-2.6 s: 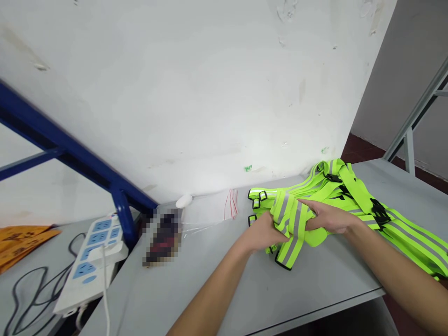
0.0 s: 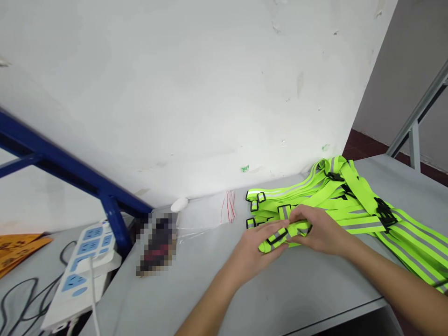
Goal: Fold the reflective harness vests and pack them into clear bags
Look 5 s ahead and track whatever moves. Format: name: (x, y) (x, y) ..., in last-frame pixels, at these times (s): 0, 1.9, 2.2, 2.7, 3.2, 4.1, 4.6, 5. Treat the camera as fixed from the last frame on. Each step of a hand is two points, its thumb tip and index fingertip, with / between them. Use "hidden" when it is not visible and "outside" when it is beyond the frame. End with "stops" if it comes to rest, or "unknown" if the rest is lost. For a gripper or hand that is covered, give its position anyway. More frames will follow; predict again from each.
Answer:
neon yellow reflective harness vest: (283, 234) (273, 219) (272, 221) (283, 228) (271, 226) (269, 221) (284, 242) (288, 239)
left hand: (288, 246)/(289, 223) (262, 223)/(255, 209) (265, 223)/(254, 212) (277, 234)/(268, 218) (271, 223)/(258, 212) (255, 213)/(262, 211) (267, 223)/(272, 219) (287, 237)/(283, 223)

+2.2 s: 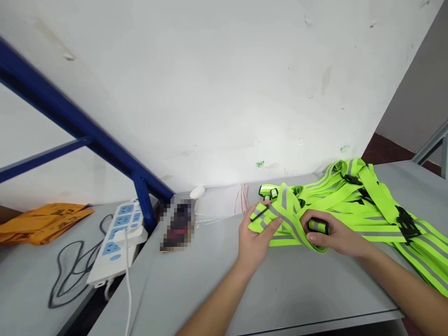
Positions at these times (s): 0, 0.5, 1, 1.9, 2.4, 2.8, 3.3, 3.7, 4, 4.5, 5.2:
neon yellow reflective harness vest: (287, 216) (298, 224) (285, 221) (283, 215) (297, 238) (301, 235) (284, 226) (287, 231) (289, 236) (290, 248) (294, 237)
left hand: (279, 217)/(269, 205) (290, 229)/(283, 212) (285, 218)/(272, 207) (269, 206)/(276, 206) (281, 217)/(285, 214) (300, 234)/(297, 220) (286, 221)/(280, 216) (286, 220)/(284, 210) (274, 209)/(287, 214) (284, 234)/(281, 230) (275, 212)/(284, 213)
right hand: (307, 236)/(306, 233) (306, 219)/(312, 230) (299, 221)/(301, 222) (294, 242)/(315, 245) (305, 226)/(297, 235) (311, 217)/(295, 206) (288, 246)/(284, 216) (306, 226)/(287, 215) (307, 227)/(289, 220) (304, 232)/(287, 230) (309, 225)/(294, 223)

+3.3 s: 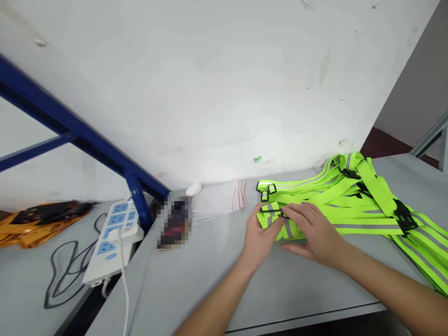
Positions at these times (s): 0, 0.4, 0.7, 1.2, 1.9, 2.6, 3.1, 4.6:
neon yellow reflective harness vest: (281, 222) (284, 227) (287, 231) (287, 244) (291, 233) (299, 243) (303, 230) (298, 219)
left hand: (283, 217)/(277, 212) (283, 216)/(281, 206) (271, 205)/(284, 209) (281, 230)/(278, 226) (272, 208)/(281, 209) (269, 238)/(281, 217) (287, 238)/(284, 217) (281, 226)/(279, 210)
right hand: (285, 242)/(281, 212) (303, 222)/(284, 210) (304, 222)/(287, 216) (301, 228)/(284, 226) (306, 220)/(291, 219) (302, 239)/(291, 220) (300, 237)/(285, 228) (299, 231)/(291, 221)

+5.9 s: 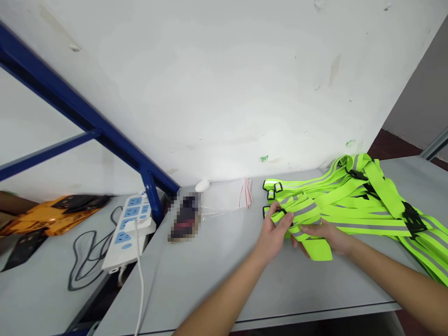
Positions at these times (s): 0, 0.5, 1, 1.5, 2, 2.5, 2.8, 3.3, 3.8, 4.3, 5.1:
neon yellow reflective harness vest: (301, 218) (302, 216) (296, 225) (281, 210) (281, 199) (278, 199) (278, 199) (287, 202) (291, 202) (279, 198) (281, 201)
left hand: (293, 213)/(292, 208) (282, 205)/(279, 195) (301, 216)/(302, 211) (270, 193)/(281, 195) (269, 184)/(278, 182) (262, 185)/(273, 181) (262, 186)/(275, 179) (270, 187)/(279, 182) (281, 192)/(278, 181) (263, 185)/(271, 180) (267, 187)/(276, 185)
right hand: (299, 228)/(293, 233) (297, 226)/(291, 224) (290, 238)/(288, 241) (286, 229)/(286, 218) (299, 224)/(304, 221) (310, 226)/(309, 222) (319, 225)/(299, 223) (319, 214)/(316, 205) (312, 201)/(316, 200) (310, 219)/(300, 201) (304, 224)/(312, 227)

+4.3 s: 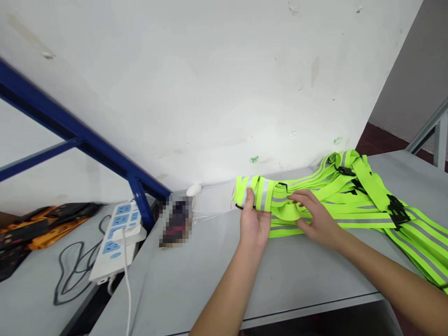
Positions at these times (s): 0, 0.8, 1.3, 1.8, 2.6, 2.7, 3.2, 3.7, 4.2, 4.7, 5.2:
neon yellow reflective harness vest: (267, 199) (270, 201) (282, 204) (277, 200) (281, 200) (288, 203) (295, 202) (295, 205) (294, 206) (288, 227) (292, 217)
clear zip bag: hidden hidden hidden hidden hidden hidden hidden hidden hidden (218, 199) (260, 182)
left hand: (251, 186)/(260, 180) (255, 188)/(265, 185) (266, 191)/(275, 189) (267, 189)/(274, 187) (285, 200)/(282, 188) (289, 201)/(286, 190) (295, 206)/(293, 192) (270, 204)/(284, 190) (276, 202)/(274, 181) (228, 201)/(227, 203) (267, 210)/(270, 213)
right hand: (299, 218)/(288, 200) (292, 223)/(300, 225) (303, 205)/(303, 200) (302, 202)/(306, 200) (300, 199)/(297, 196) (298, 203)/(299, 190) (294, 207)/(291, 193) (293, 211)/(294, 195) (293, 206)/(290, 199) (298, 226)/(283, 222) (303, 219)/(291, 218)

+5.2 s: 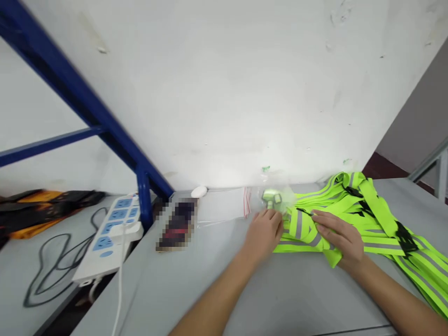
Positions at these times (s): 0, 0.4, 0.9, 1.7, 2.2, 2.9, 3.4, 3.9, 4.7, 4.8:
neon yellow reflective harness vest: (309, 231) (297, 235) (303, 227) (309, 224) (304, 227) (292, 222) (290, 224) (292, 216) (288, 209) (288, 210)
clear zip bag: (273, 192) (287, 200) (281, 190) (286, 193) (276, 208) (274, 208) (273, 206) (277, 206) stops
left hand: (278, 222)/(281, 226) (276, 222)/(283, 222) (284, 219)/(291, 220) (291, 223)/(293, 217) (294, 227)/(295, 240) (294, 226)/(293, 239) (284, 222)/(284, 232) (295, 228)/(296, 240) (293, 228)/(291, 244) (294, 229)/(292, 244)
right hand: (319, 235)/(309, 233) (309, 236)/(298, 235) (317, 226)/(303, 225) (314, 225)/(310, 217) (315, 226)/(301, 215) (307, 229)/(291, 210) (306, 228)/(290, 221) (304, 229)/(301, 218) (308, 223)/(293, 212) (303, 225)/(291, 213)

